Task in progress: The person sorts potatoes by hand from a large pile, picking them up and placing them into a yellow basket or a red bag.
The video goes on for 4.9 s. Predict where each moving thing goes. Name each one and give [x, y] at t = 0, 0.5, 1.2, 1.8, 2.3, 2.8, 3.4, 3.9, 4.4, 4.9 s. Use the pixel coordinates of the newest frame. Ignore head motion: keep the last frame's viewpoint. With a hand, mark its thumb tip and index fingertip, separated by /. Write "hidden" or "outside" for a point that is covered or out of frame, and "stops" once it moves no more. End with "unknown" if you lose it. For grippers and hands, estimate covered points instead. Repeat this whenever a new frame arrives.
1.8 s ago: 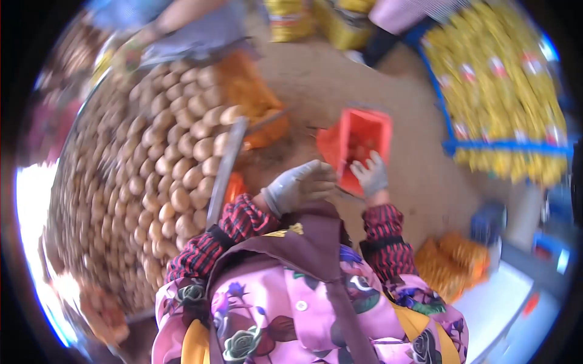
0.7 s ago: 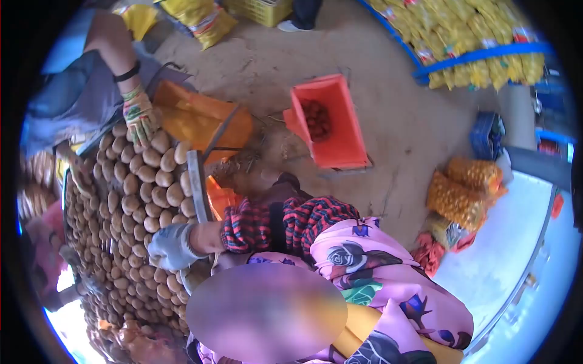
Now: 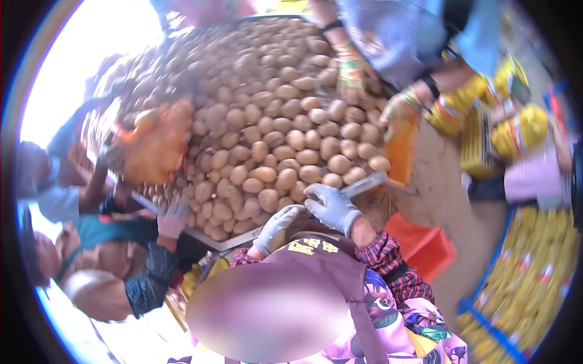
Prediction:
pair of potatoes: hidden hidden [222, 139] [237, 133] [233, 158] [245, 151] [221, 181] [199, 250] hidden hidden
left hand: [297, 216]/[307, 208] [222, 214]/[233, 209] [221, 139]/[228, 130] [225, 132]/[240, 122] [220, 152]/[243, 145] [235, 138]/[256, 135] [213, 173]/[227, 168] [191, 248]/[186, 244] [206, 153]/[203, 151] [213, 132]/[217, 127]
right hand: [306, 202]/[307, 195] [241, 156]/[239, 141] [237, 102]/[239, 88] [238, 120]/[245, 107] [275, 89]/[277, 80] [258, 133]/[258, 119] [249, 136]/[249, 137] [237, 138]/[235, 138] [217, 133]/[212, 127] [206, 110]/[204, 105]

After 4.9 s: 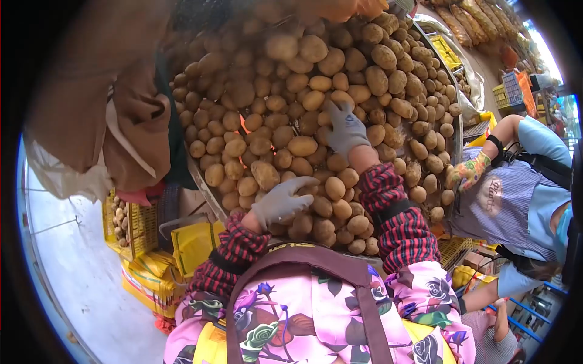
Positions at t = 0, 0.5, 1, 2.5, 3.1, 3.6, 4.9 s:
handful of potatoes: hidden hidden hidden [290, 166] [274, 156] [253, 157] [277, 186]
left hand: [310, 196]/[317, 183] [324, 115]/[322, 92] [315, 118]/[313, 100] [263, 146]/[294, 142] [248, 138]/[279, 128] [223, 145]/[254, 129] [249, 168]/[283, 159]
right hand: [327, 127]/[332, 112] [327, 119]/[332, 106] [335, 89]/[343, 76] [319, 122]/[318, 115] [310, 90]/[320, 78] [243, 110]/[242, 103] [341, 139]/[314, 135]

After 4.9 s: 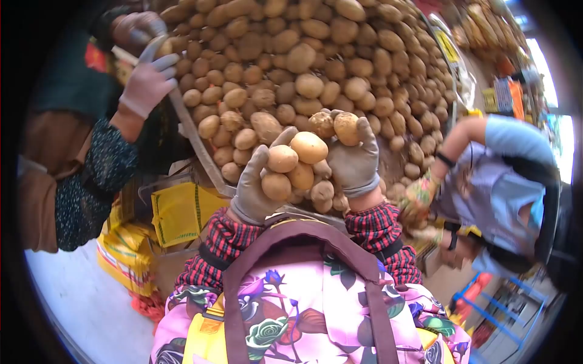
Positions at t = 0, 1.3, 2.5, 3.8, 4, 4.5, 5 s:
handful of potatoes: [293, 164] [369, 282] hidden hidden hidden hidden hidden
left hand: [261, 141]/[299, 131] [375, 268]/[367, 275] [327, 118]/[328, 100] [318, 69]/[318, 63] [319, 75]/[316, 71] [340, 123]/[340, 121] [310, 122]/[326, 124]
right hand: [369, 118]/[339, 109] [355, 285]/[349, 282] [354, 128]/[359, 126] [336, 113]/[340, 100] [355, 103]/[359, 94] [359, 116]/[366, 108] [343, 114]/[345, 103]

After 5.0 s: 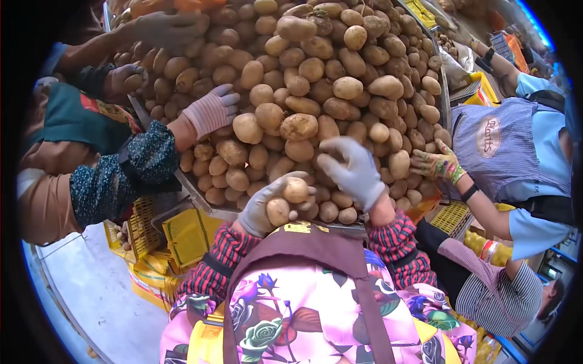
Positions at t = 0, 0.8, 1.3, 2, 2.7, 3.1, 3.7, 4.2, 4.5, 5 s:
handful of potatoes: [287, 200] [256, 191] [236, 197] [247, 208] [213, 240] [208, 241] [236, 248] [227, 225] [227, 226] [249, 195]
pair of potatoes: hidden hidden hidden hidden hidden hidden [261, 189] [262, 182] [262, 178] [263, 170]
left hand: [280, 178]/[305, 176] [236, 172]/[265, 165] [209, 183]/[240, 168] [213, 197]/[247, 172] [188, 240]/[207, 215] [183, 244]/[196, 218] [206, 234]/[227, 211] [200, 222]/[217, 201] [199, 222]/[218, 202] [226, 182]/[247, 172]
right hand: [320, 161]/[323, 145] [311, 125]/[319, 100] [250, 151]/[249, 134] [264, 191]/[251, 162] [222, 142]/[215, 133] [224, 166]/[212, 163] [258, 190]/[250, 168] [263, 184]/[257, 167] [252, 181]/[253, 166] [255, 157]/[249, 155]

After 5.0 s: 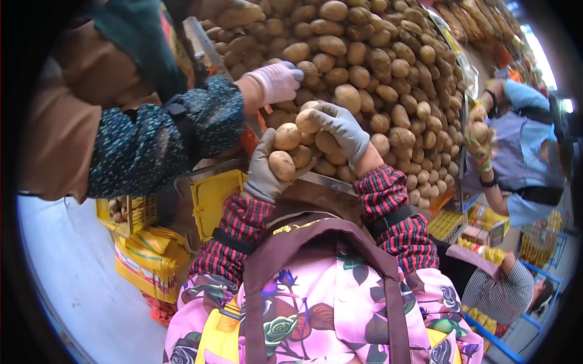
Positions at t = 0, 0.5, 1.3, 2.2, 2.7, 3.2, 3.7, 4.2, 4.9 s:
handful of potatoes: [290, 151] [380, 234] hidden hidden hidden hidden hidden hidden hidden
pair of potatoes: [315, 127] [406, 241] hidden hidden hidden hidden hidden hidden hidden
left hand: [270, 130]/[294, 128] [388, 212]/[392, 227] [298, 139]/[297, 130] [222, 88]/[213, 76] [216, 82]/[212, 77] [206, 81]/[206, 74] [211, 83]/[208, 75] [213, 86]/[207, 76] [215, 82]/[210, 71]
right hand: [313, 111]/[304, 110] [420, 237]/[407, 229] [385, 199]/[380, 194] [263, 109]/[254, 101] [217, 70]/[219, 60] [240, 77]/[250, 72] [231, 77]/[218, 62] [231, 69]/[226, 55] [237, 75]/[222, 60]

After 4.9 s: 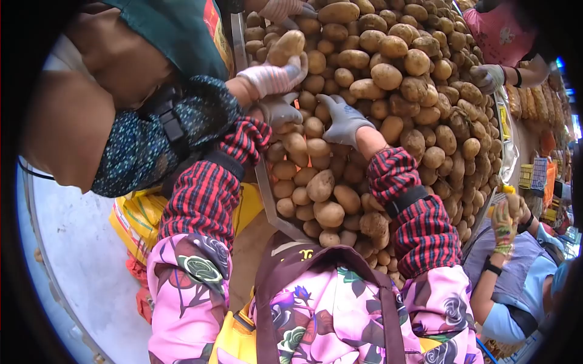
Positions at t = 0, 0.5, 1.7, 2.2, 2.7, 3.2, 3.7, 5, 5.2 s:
handful of potatoes: [305, 133] [306, 124] [388, 140] [352, 317] hidden hidden hidden hidden hidden
left hand: [298, 124]/[299, 96] [305, 132]/[313, 114] [391, 127]/[399, 116] [387, 293]/[383, 287] [368, 291]/[367, 285] [294, 114]/[291, 99] [291, 88]/[286, 72] [231, 120]/[254, 108] [229, 128]/[252, 117]
right hand: [327, 137]/[321, 95] [324, 130]/[313, 92] [404, 132]/[404, 116] [378, 295]/[382, 286] [352, 292]/[355, 285] [394, 192]/[395, 180] [311, 77]/[312, 70] [273, 77]/[273, 68] [257, 82]/[253, 67]

